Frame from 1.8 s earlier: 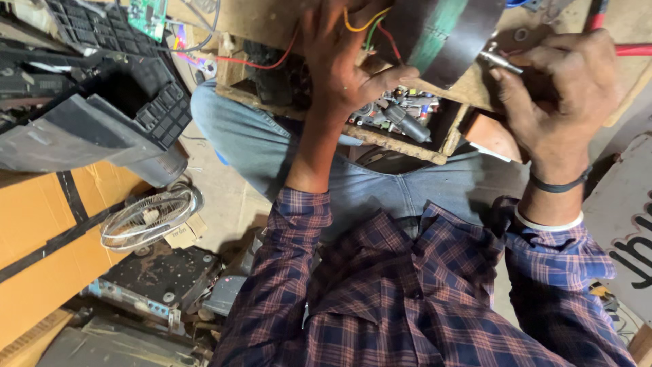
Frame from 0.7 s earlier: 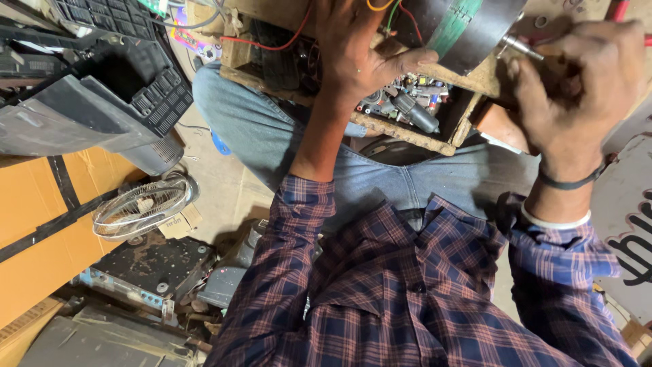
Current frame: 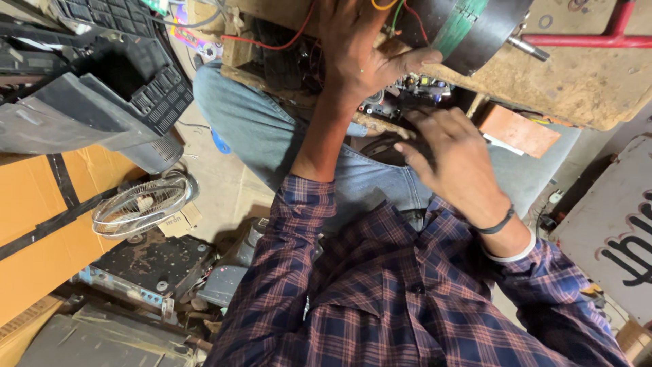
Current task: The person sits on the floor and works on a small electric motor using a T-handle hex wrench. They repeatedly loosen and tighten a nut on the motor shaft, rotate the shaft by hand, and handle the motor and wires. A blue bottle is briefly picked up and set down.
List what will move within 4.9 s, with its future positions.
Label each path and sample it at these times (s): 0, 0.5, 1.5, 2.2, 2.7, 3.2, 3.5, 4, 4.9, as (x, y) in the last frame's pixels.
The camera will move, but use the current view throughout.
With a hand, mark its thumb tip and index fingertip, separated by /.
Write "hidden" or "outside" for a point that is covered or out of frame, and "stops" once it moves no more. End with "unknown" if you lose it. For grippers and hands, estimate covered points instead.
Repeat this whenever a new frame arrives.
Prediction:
black electric motor with green band: (464, 28) (467, 10) (486, 9) (466, 7) outside outside outside outside outside
T-handle socket wrench with red handle: (618, 20) (618, 20) outside (631, 91) (541, 164) (528, 138) (521, 141) (515, 141) (523, 130)
left hand: (439, 53)/outside (442, 51)/outside (529, 169)/(513, 80) (459, 65)/outside (516, 21)/outside (520, 15)/outside (513, 12)/outside (514, 11)/outside (508, 6)/outside
right hand: (402, 150)/(414, 116) (532, 81)/(559, 51) outside (627, 150)/(620, 142) (551, 213)/(557, 206) (543, 189)/(552, 184) (533, 189)/(544, 177) (523, 196)/(535, 182) (543, 237)/(603, 177)

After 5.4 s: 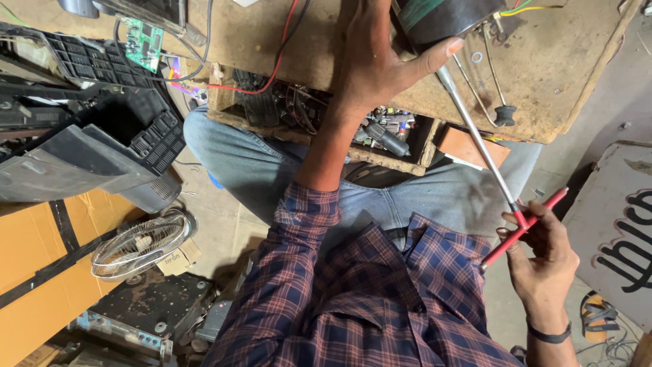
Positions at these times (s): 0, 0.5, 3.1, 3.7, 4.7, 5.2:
black electric motor with green band: (448, 16) (444, 18) hidden (392, 10) (400, 38) (396, 39)
T-handle socket wrench with red handle: (483, 151) (483, 151) (447, 153) (438, 167) (456, 158) (460, 157)
right hand: (507, 233)/(535, 203) (531, 227)/(519, 220) (489, 231)/(480, 213) (478, 236)/(476, 219) (506, 230)/(499, 221) (511, 230)/(506, 221)

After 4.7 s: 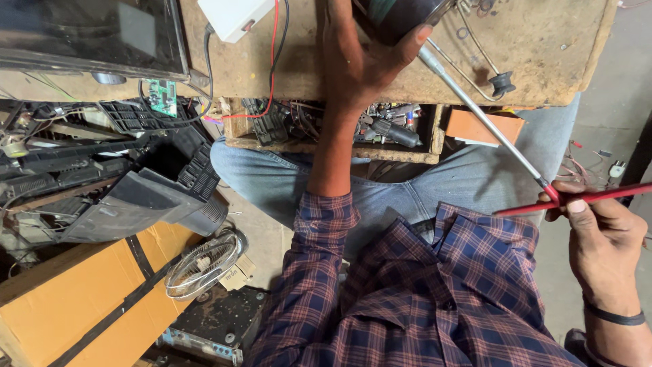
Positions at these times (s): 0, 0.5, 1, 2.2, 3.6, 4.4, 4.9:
black electric motor with green band: (402, 14) (398, 17) (395, 19) (391, 22) (395, 26) (412, 10) (410, 11)
T-handle socket wrench with red handle: (494, 129) (500, 128) (500, 128) (503, 141) (513, 128) stops
left hand: (427, 30)/outside (426, 28)/outside (423, 27)/outside (423, 28)/outside (419, 35)/(358, 1) (438, 30)/outside (436, 30)/outside
right hand: (568, 200)/(559, 191) (576, 200)/(569, 191) (578, 200)/(567, 191) (597, 218)/(570, 209) (604, 208)/(587, 194) (555, 184)/(551, 159) (553, 186)/(562, 166)

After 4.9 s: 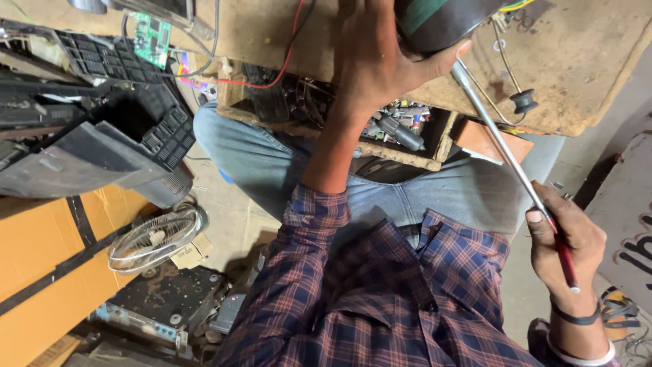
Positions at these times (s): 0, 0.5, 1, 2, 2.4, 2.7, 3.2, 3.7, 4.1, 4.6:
black electric motor with green band: (443, 20) (444, 18) (448, 16) outside outside outside outside outside outside outside
T-handle socket wrench with red handle: (504, 149) (540, 145) (548, 125) (537, 136) (546, 122) (557, 128) (547, 126) (545, 123) (540, 124) (554, 116)
left hand: (462, 45)/outside (460, 48)/outside (467, 47)/outside (458, 41)/outside (464, 37)/outside (461, 44)/outside (461, 41)/outside (461, 40)/outside (459, 40)/outside (467, 26)/outside
right hand: (530, 211)/(540, 193) (550, 212)/(560, 197) (566, 204)/(576, 185) (553, 192)/(567, 172) (581, 194)/(580, 175) (594, 202)/(594, 188) (587, 204)/(587, 191) (580, 190)/(588, 172) (573, 195)/(582, 178) (589, 194)/(586, 174)

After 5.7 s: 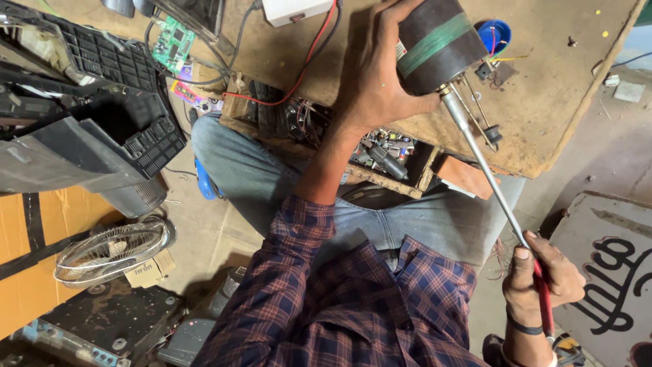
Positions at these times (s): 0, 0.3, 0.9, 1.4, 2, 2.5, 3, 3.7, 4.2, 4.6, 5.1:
black electric motor with green band: (438, 44) (435, 43) (430, 46) (430, 45) (427, 45) (428, 45) (435, 44) (429, 44) (397, 17) (368, 6) (394, 56)
T-handle socket wrench with red handle: (492, 180) (492, 173) (491, 177) (491, 189) (501, 186) (497, 176) (504, 168) (590, 156) (580, 84) (562, 50) (549, 56)
left hand: (434, 90)/outside (433, 89)/outside (425, 93)/outside (426, 96)/outside (420, 100)/(408, 2) (422, 95)/(412, 2) (429, 96)/(413, 1) (424, 91)/outside (343, 65)/(330, 34) (341, 97)/(333, 60) (296, 63)/(314, 61)
right hand: (519, 246)/(529, 239) (529, 239)/(532, 232) (533, 246)/(532, 238) (530, 258)/(537, 245) (521, 238)/(525, 237) (519, 226)/(524, 226) (538, 226)/(534, 218) (580, 222)/(594, 212) (558, 159)/(591, 135) (497, 149)/(561, 83) (472, 116)/(505, 79)

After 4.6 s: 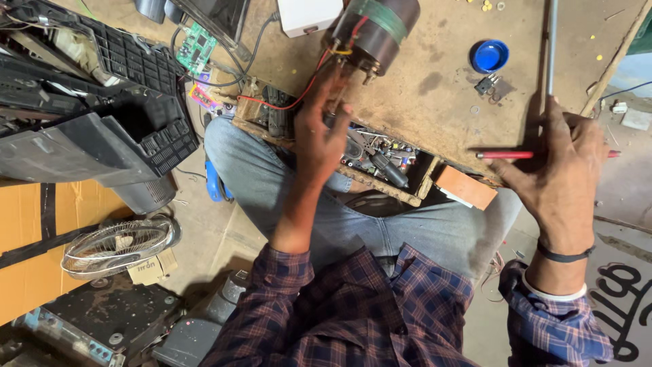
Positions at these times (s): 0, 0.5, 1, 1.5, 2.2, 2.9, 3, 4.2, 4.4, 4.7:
black electric motor with green band: (375, 25) (397, 71) (398, 74) (398, 71) (403, 62) (414, 71) (412, 70) (420, 78) (424, 61) (422, 69)
T-handle socket wrench with red handle: (550, 71) (532, 75) stops
left hand: (346, 106)/(341, 72) (308, 73)/(324, 73) (310, 60)/(320, 59) (309, 62)/(321, 60) (345, 140)/(350, 122) (429, 187)/(419, 162) (423, 185)/(412, 164) (378, 92)/(351, 55) (430, 90)/(395, 31) (404, 102)/(385, 43)
right hand: (492, 162)/(552, 102) (468, 128)/(498, 95) (450, 99)/(468, 107) (452, 94)/(474, 94) (478, 160)/(492, 162) (525, 157)/(551, 140) (527, 155)/(553, 134) (539, 129)/(536, 113) (527, 142)/(518, 127) (552, 139)/(550, 107)

